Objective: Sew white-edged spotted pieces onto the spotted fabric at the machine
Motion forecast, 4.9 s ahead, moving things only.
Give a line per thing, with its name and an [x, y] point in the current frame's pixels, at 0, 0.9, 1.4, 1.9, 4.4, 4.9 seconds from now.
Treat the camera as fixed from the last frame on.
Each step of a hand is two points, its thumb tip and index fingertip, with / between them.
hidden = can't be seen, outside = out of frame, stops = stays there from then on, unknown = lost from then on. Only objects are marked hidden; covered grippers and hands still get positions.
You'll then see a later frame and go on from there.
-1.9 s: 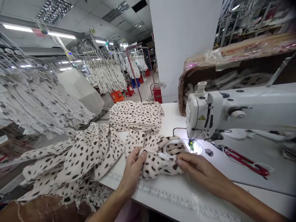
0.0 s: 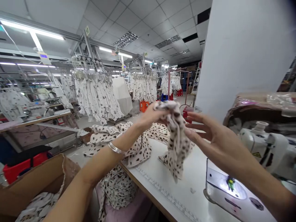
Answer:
spotted fabric panel: [156, 131] [156, 131] [176, 124] [198, 170] [192, 176] [203, 175]
left hand: [168, 112]/[173, 116] [177, 129]/[175, 129] [187, 127]/[185, 123] [213, 220]/[242, 220] [201, 200]/[188, 197] [230, 179]/[229, 184]
right hand: [183, 130]/[183, 115] [223, 201]/[217, 205] unknown

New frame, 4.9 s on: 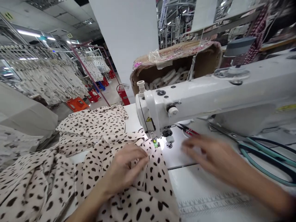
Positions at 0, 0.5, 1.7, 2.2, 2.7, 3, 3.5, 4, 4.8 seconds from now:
spotted fabric panel: [127, 179] [117, 178] stops
white-edged spotted ear piece: hidden hidden [184, 190] [193, 197] [173, 176] [163, 165] [157, 160] [154, 160] [154, 160]
white-edged spotted ear piece: hidden hidden hidden [192, 126] [191, 134] [184, 159] [174, 159] [169, 160] [171, 161]
left hand: [148, 160]/[149, 163] [164, 159]/[165, 170] [160, 173]/[170, 177] [192, 186]/[177, 170] [200, 207]/[194, 203] [168, 162]/[168, 153] [161, 154]/[165, 151] [140, 142]/[164, 146] [142, 141]/[165, 147]
right hand: [183, 148]/[181, 149] [179, 122]/[181, 118] unknown

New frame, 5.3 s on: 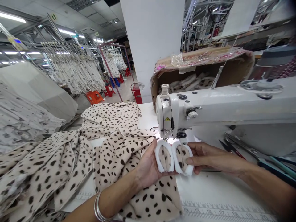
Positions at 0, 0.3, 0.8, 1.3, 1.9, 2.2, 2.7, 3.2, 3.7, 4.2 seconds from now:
white-edged spotted ear piece: [164, 157] [164, 157] [166, 165] [169, 162] [170, 161] [170, 162] [169, 162] [163, 154] [169, 162] [169, 164]
white-edged spotted ear piece: [183, 158] [183, 158] [176, 166] [178, 168] [177, 168] [176, 169] [192, 156] [200, 140] stops
left hand: [153, 138]/[176, 146] [154, 138]/[176, 147] [164, 142]/[179, 155] [186, 167]/[180, 152] [180, 156]/[181, 159] [177, 153]/[185, 161] [171, 148]/[177, 153] [162, 142]/[161, 145] [173, 155]/[173, 153] [176, 155]/[172, 155]
right hand: [186, 162]/[173, 155] [186, 163]/[172, 153] [175, 169]/[172, 167] [171, 165]/[174, 168] [172, 162]/[169, 163] [171, 160]/[173, 165] [185, 148]/[187, 151] [171, 164]/[168, 155] [172, 157]/[173, 161] [173, 157]/[171, 154]

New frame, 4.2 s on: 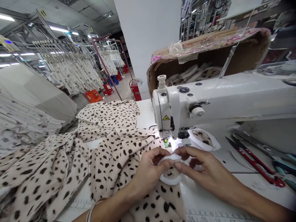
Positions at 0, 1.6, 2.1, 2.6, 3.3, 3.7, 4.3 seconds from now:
white-edged spotted ear piece: [171, 170] [160, 158] [161, 162] [162, 163] [168, 165] stops
left hand: [177, 159]/[173, 158] [163, 150]/[164, 152] [163, 153]/[166, 156] [163, 154]/[166, 157] [168, 156]/[171, 160] [167, 157]/[170, 158] [168, 153]/[167, 157]

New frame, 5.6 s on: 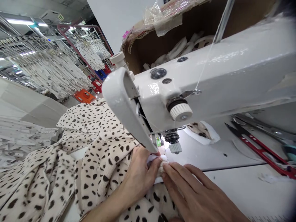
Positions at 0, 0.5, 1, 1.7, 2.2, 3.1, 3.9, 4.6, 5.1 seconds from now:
white-edged spotted ear piece: [158, 168] [156, 174] [164, 183] [156, 179] [155, 179] [160, 170] [160, 168] [160, 170] [158, 170]
left hand: [157, 158]/[158, 157] [157, 167]/[159, 166] [157, 185]/[168, 190] [157, 172]/[158, 171] [151, 173]/[155, 173] [161, 162]/[159, 158] [161, 156]/[159, 161] [163, 158]/[162, 159] [159, 158]/[160, 163]
right hand: [164, 199]/[163, 175] [170, 193]/[172, 183] [175, 178]/[162, 175] [166, 180]/[177, 193] [174, 194]/[171, 193] [183, 196]/[167, 179] [178, 191]/[166, 176] [180, 191]/[166, 180] [169, 191]/[163, 177]

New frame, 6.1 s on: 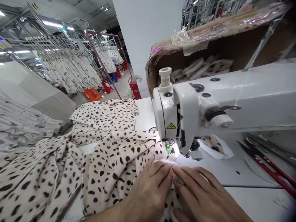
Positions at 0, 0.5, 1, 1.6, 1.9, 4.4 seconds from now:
white-edged spotted ear piece: [166, 168] [165, 160] [163, 155] [163, 155] [163, 154] [158, 157]
left hand: [169, 181]/[177, 173] [162, 169]/[171, 161] [163, 165]/[171, 158] [159, 161]/[168, 163] [159, 159]/[167, 161] [164, 166]/[172, 165]
right hand: [175, 197]/[170, 180] [172, 187]/[165, 168] [174, 182]/[167, 163] [173, 181]/[167, 162] [173, 181]/[166, 162] [277, 163]/[272, 166]

